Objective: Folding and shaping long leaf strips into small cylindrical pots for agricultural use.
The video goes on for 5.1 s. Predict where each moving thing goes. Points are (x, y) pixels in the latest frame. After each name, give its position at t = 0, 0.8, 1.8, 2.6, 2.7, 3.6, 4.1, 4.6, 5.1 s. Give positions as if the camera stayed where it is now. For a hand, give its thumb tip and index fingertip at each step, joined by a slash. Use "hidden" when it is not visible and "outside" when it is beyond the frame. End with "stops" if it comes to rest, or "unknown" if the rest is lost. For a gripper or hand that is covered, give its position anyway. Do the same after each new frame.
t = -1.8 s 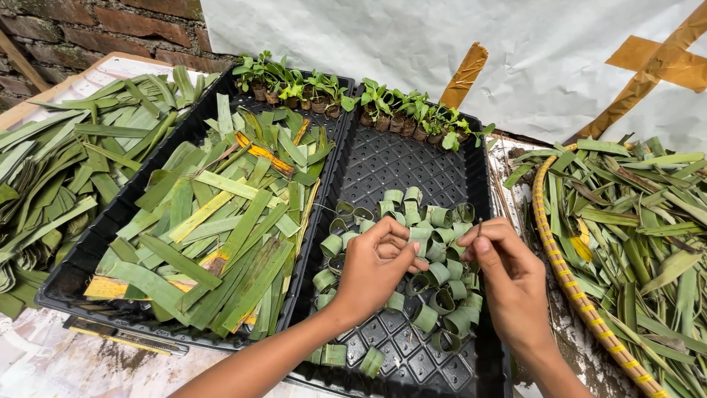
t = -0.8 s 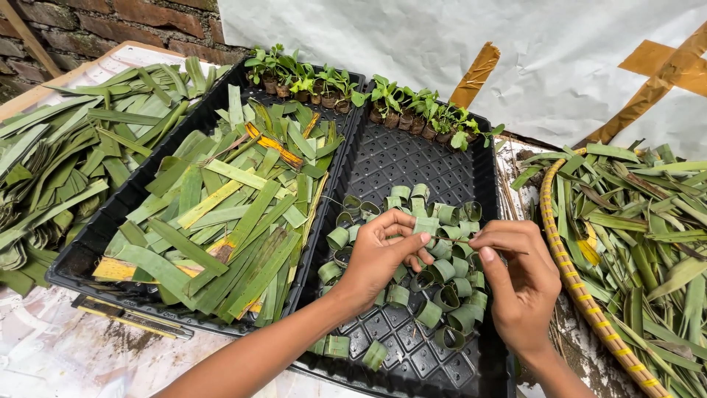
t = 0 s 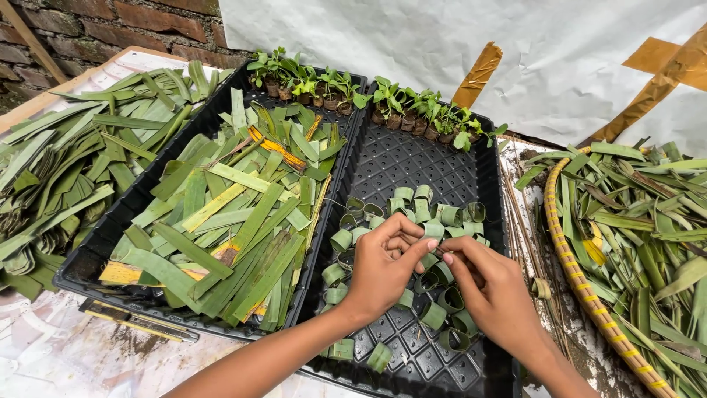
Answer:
rolled green leaf ring: (433, 232) (438, 240) (433, 232) (442, 249) (444, 251) (433, 242) (431, 246) (429, 248) (433, 243)
thin brown stick: (442, 251) (461, 246) (441, 250) hidden hidden (444, 249) (440, 250) stops
left hand: (436, 241)/(422, 243) (442, 251)/(427, 250) (435, 242)/(428, 245) (434, 262)/(435, 274) (436, 264)/(437, 277) (428, 235)/(433, 241) (428, 239)/(435, 247) (424, 241)/(428, 246) (423, 236)/(429, 242)
right hand: (447, 259)/(437, 253) (448, 251)/(444, 246) (449, 262)/(440, 256) (441, 268)/(445, 295) (444, 267)/(451, 298) (455, 258)/(450, 251) (461, 261)/(448, 253) (456, 260)/(444, 259) (448, 261)/(443, 256)

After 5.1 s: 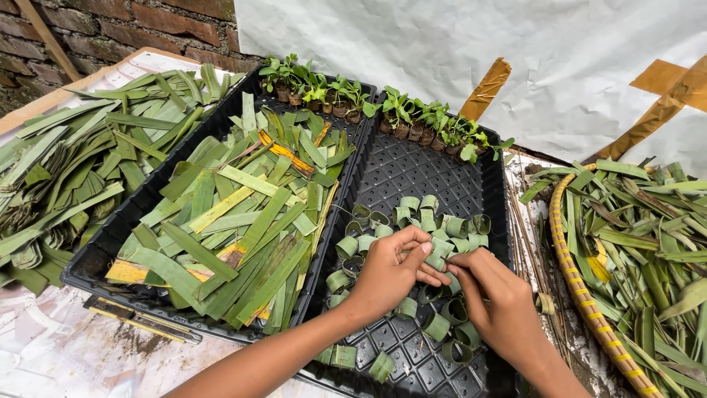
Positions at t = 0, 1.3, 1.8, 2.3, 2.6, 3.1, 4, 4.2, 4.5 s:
left hand: (430, 246)/(436, 251) (443, 266)/(436, 274) (447, 263)/(449, 269) (455, 261)/(455, 269) (451, 262)/(453, 272) (457, 271)/(460, 275) (455, 275)/(442, 272) (453, 280)/(445, 264) (457, 273)/(449, 267)
right hand: (454, 272)/(449, 266) (449, 275)/(443, 280) (453, 271)/(448, 272) (461, 270)/(459, 271) (457, 270)/(456, 273) (460, 273)/(460, 284) (452, 266)/(452, 271) stops

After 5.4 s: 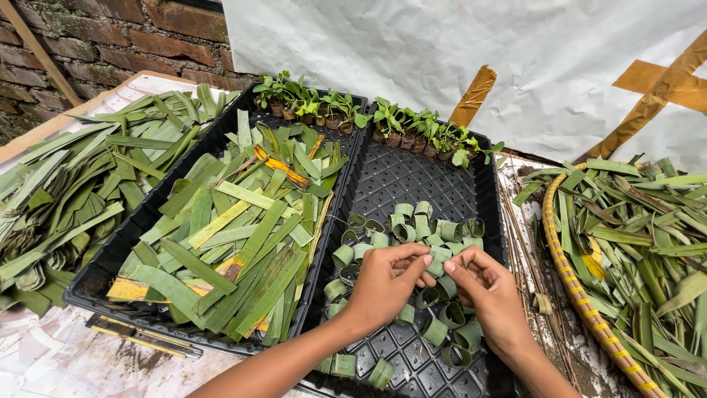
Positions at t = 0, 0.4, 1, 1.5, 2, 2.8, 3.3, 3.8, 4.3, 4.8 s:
rolled green leaf ring: (439, 261) (438, 256) (422, 274) hidden hidden hidden hidden hidden hidden hidden
green leaf strip: (261, 234) (261, 234) (261, 234) (261, 234) (261, 234) (261, 234) (266, 232) (243, 209) (322, 268) (428, 275)
left hand: (431, 260)/(438, 252) (421, 257)/(428, 242) (408, 248)/(424, 242) (407, 248)/(425, 247) (297, 235)/(304, 235) (252, 271)/(259, 237) (245, 255)/(258, 242) (240, 221)/(246, 218) (325, 264)/(333, 256) (426, 260)/(427, 260)
right hand: (446, 267)/(451, 276) (450, 260)/(443, 255) (429, 326)/(419, 327) (418, 320)/(422, 316) (350, 287)/(338, 260) (271, 234)/(266, 200) (280, 217)/(279, 214) (249, 280)/(245, 262) (360, 228)/(352, 225) (445, 268)/(445, 260)

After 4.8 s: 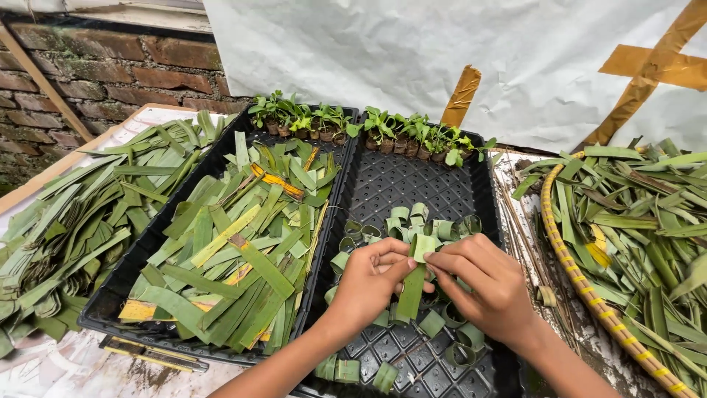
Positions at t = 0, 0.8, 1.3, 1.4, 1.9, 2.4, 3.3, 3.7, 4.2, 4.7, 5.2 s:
green leaf strip: (415, 274) (419, 276) (414, 268) (415, 266) (423, 247) (430, 255) (407, 265) (410, 262) (392, 255) (391, 263) (389, 257)
left hand: (417, 260)/(418, 260) (423, 271)/(429, 259) (412, 254)/(433, 262) (411, 247)/(430, 257) (435, 239)/(447, 231) (424, 256)/(444, 242) (405, 262)/(405, 252) (409, 276)/(407, 270) (389, 258)/(393, 260) (389, 261)/(392, 264) (391, 255)/(392, 255)
right hand: (430, 266)/(430, 257) (437, 261)/(438, 250) (423, 270)/(426, 256) (421, 271)/(423, 256) (427, 280)/(433, 245) (433, 269)/(442, 269) (421, 274)/(425, 278) (422, 270)/(428, 275) (421, 336)/(423, 332) (406, 356)/(418, 357) (420, 275)/(424, 278)

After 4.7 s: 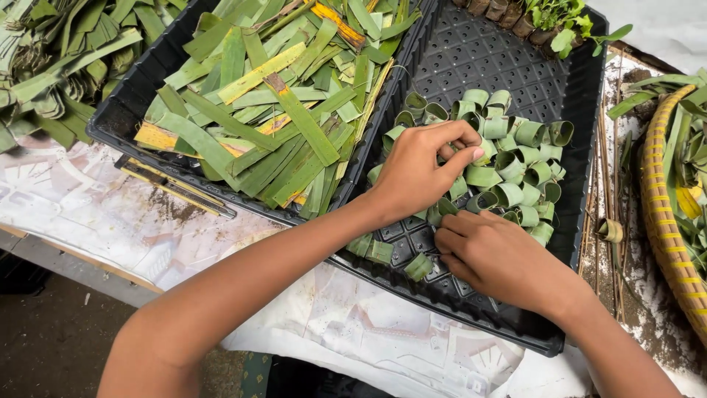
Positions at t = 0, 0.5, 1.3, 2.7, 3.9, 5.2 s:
green leaf strip: (483, 151) (482, 146) (507, 137) (512, 135) (499, 127) (498, 135)
thin brown stick: hidden (491, 167) (515, 150) (513, 144) hidden hidden
left hand: (470, 150)/(475, 154) (479, 142)/(477, 144) (497, 137)/(502, 138) (507, 138)/(509, 131) (487, 124)/(498, 123) (491, 143)/(498, 133)
right hand: (446, 255)/(457, 259) (501, 176)/(504, 181) (527, 152)/(508, 150) (519, 154)/(509, 150) (511, 141)/(505, 149) (517, 142)/(506, 150)

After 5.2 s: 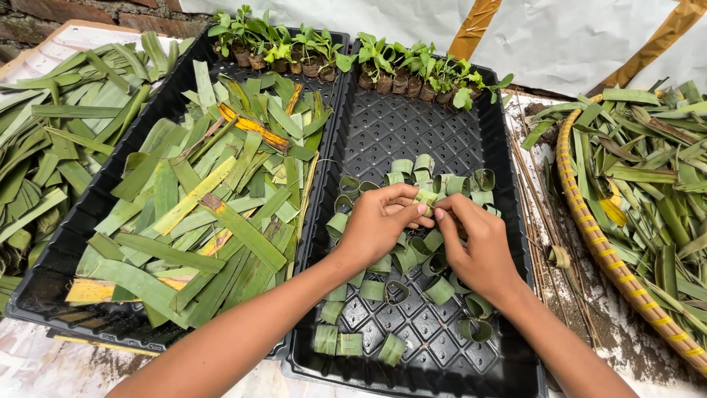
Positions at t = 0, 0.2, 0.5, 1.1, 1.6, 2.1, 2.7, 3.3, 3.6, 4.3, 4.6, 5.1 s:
green leaf strip: (426, 201) (430, 201) (431, 198) (432, 204) (439, 200) (432, 198) (423, 197) (427, 198) (429, 205) (426, 211) (430, 197) (440, 223)
left hand: (424, 208)/(428, 197) (425, 206)/(430, 202) (428, 203)/(429, 200) (437, 211)/(431, 215) (440, 201)/(448, 196) (430, 205)/(429, 204) (421, 203)/(422, 203) (423, 201)/(428, 204) (423, 205)/(434, 211) (416, 209)/(428, 217) (417, 203)/(430, 206) (385, 229)/(407, 208)
right hand: (443, 207)/(435, 215) (443, 207)/(439, 220) (445, 207)/(441, 221) (444, 212)/(442, 230) (447, 211)/(438, 225) (440, 209)/(432, 213) (437, 210)/(436, 216) (455, 206)/(437, 212) (437, 212)/(434, 228) (428, 215)/(430, 237) (435, 203)/(434, 211) (446, 227)/(447, 227)

